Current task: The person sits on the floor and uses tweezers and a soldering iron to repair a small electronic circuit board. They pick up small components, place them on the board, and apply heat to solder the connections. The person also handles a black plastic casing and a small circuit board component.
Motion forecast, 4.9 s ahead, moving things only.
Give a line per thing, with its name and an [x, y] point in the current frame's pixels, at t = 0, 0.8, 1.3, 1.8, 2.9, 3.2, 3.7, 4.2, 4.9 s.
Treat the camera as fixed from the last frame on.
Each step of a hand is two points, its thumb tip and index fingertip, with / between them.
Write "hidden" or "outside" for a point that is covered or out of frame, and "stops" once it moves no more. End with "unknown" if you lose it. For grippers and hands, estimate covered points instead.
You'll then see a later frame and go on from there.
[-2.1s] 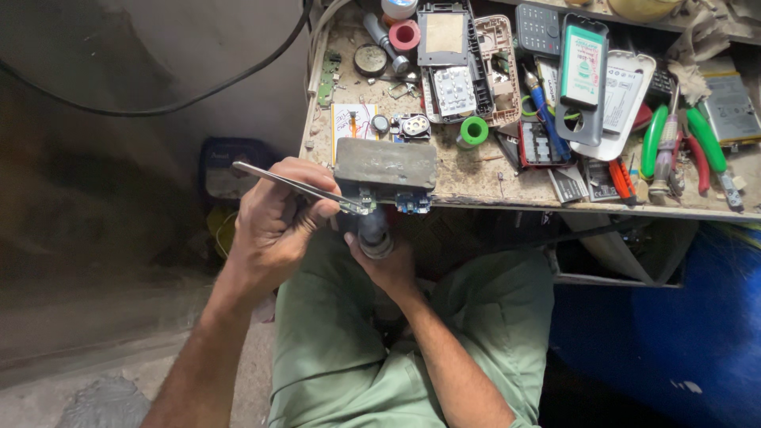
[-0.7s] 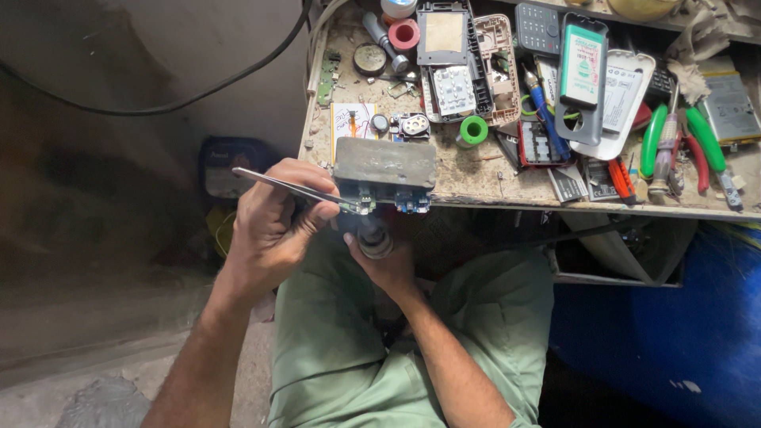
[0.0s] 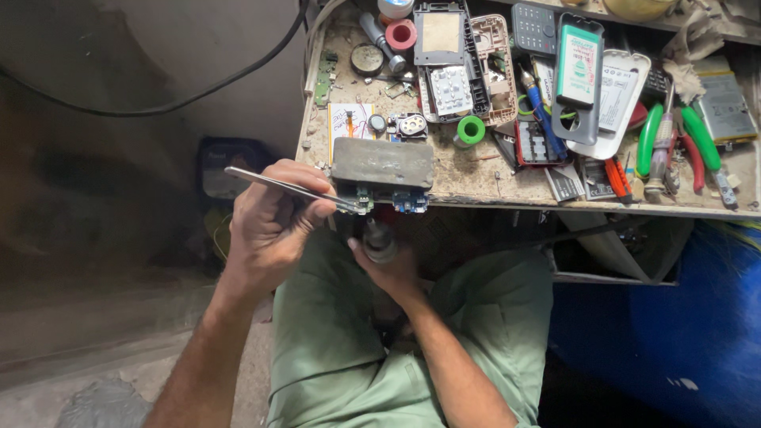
metal tweezers: [293, 189] [289, 193] [289, 194] [288, 193] [284, 194] [420, 146] [472, 120] [465, 136] [448, 126]
hot air soldering gun: [378, 241] [407, 247] [407, 247] [407, 247] [433, 246] [638, 212] outside outside outside
left hand: [335, 206]/[322, 186] [336, 213]/[324, 188] [336, 214]/[323, 190] [335, 211]/[320, 189] [329, 206]/[315, 186] [454, 177]/[443, 154] [490, 153]/[482, 135] [490, 161]/[485, 141] [476, 149]/[473, 128]
right hand: [352, 245]/[364, 235] [375, 247]/[390, 252] [375, 247]/[391, 252] [374, 248]/[392, 251] [393, 255]/[414, 257] [571, 237]/[580, 221] outside outside outside

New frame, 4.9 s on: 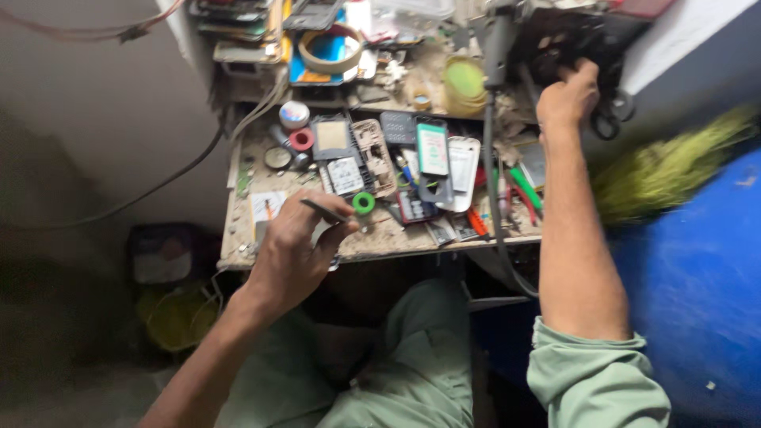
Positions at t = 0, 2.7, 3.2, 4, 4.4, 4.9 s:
metal tweezers: [326, 213] hidden [278, 382] hidden hidden [356, 355]
black tin lid with gold lettering: hidden hidden [358, 375] [343, 354] stops
shallow silver tin base: hidden hidden [360, 373] [347, 357] stops
left hand: [352, 226]/[344, 213] [145, 388]/[162, 369] outside/[290, 328] [343, 407]/[333, 318] [346, 404]/[341, 321] [353, 400]/[351, 320]

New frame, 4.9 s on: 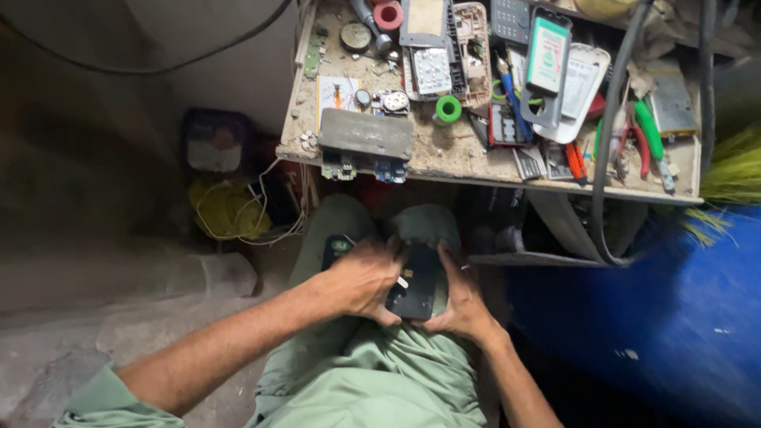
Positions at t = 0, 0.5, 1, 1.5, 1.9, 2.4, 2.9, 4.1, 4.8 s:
metal tweezers: [400, 281] [405, 289] [408, 296] [265, 296] [244, 333] [257, 338] [301, 283] [354, 302] [353, 324]
black tin lid with gold lettering: [380, 277] [384, 284] [387, 285] [255, 291] [229, 329] [238, 334] [330, 310] [348, 303] [348, 303]
shallow silver tin base: [380, 279] [388, 291] [392, 294] [366, 287] stops
black component tape strip: hidden hidden hidden [355, 278] [351, 278] [341, 276] [401, 264] [387, 267] [410, 285]
left hand: [389, 322]/[400, 246] [397, 332]/[411, 250] [406, 334]/[422, 255] [293, 339]/[272, 233] [270, 373]/[243, 274] [277, 376]/[264, 279] [355, 356]/[363, 265] [382, 299]/[398, 296] [373, 314]/[379, 273]
right hand: [418, 322]/[443, 247] [424, 325]/[448, 251] [424, 327]/[449, 256] [433, 305]/[443, 272] [384, 287]/[368, 274] [372, 275]/[355, 267] [429, 270]/[420, 263] [404, 313]/[387, 299] [401, 297]/[389, 284]

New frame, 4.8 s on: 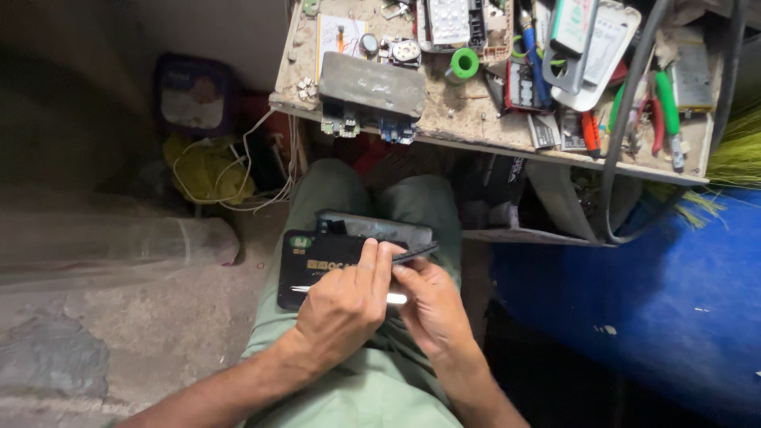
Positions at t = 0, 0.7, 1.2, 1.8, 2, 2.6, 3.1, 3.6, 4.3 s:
metal tweezers: [348, 294] [325, 292] [303, 266] [320, 257] [318, 258] [314, 257] [324, 256] [346, 291] hidden
black component tape strip: [413, 253] [372, 256] [354, 231] [366, 224] [365, 228] [361, 234] [376, 252] [379, 285] [374, 230]
left hand: [369, 284]/[378, 240] [346, 282]/[354, 265] [333, 263]/[340, 255] [349, 258]/[362, 252] [348, 260]/[361, 258] [345, 262]/[358, 264] [350, 263]/[369, 261] [370, 296]/[367, 280] [313, 325]/[335, 235]
right hand: [398, 267]/[386, 254] [466, 112]/[464, 101] [458, 107]/[462, 96] [367, 249]/[369, 237] [369, 263]/[361, 249] [374, 260]/[371, 244] [395, 247]/[395, 226] [395, 282]/[395, 273] [391, 232]/[396, 225]

